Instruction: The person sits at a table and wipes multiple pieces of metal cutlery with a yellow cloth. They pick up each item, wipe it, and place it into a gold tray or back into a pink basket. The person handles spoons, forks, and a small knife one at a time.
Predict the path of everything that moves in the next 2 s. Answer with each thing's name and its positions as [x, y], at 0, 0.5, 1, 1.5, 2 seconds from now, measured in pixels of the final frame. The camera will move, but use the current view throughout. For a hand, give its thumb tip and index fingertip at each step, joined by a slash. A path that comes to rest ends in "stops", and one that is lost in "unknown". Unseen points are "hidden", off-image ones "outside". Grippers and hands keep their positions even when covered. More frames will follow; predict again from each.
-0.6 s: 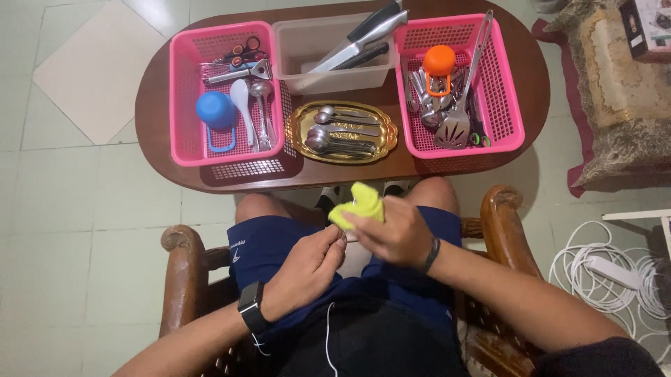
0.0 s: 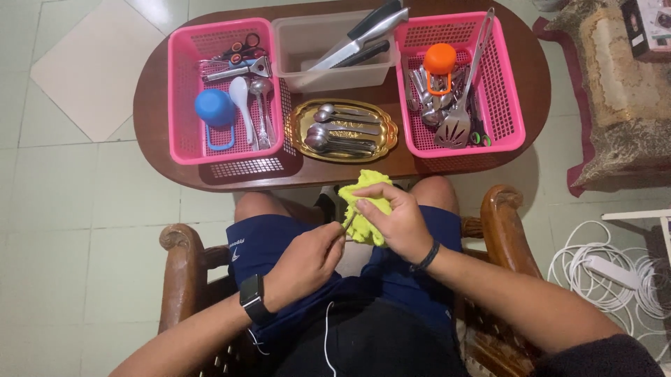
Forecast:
yellow cloth: [365, 205] [364, 209] [380, 188] [375, 195] [371, 200]
small metal spoon: [349, 221] [349, 223] [355, 204] [337, 185] [356, 220]
left hand: [344, 241]/[341, 249] [344, 236]/[354, 240] [336, 222]/[348, 230] [331, 213]/[337, 215] [355, 239]/[352, 238]
right hand: [356, 201]/[352, 191] [355, 208]/[350, 199] [374, 182]/[371, 172] [386, 176]/[388, 171] [370, 191]/[375, 185]

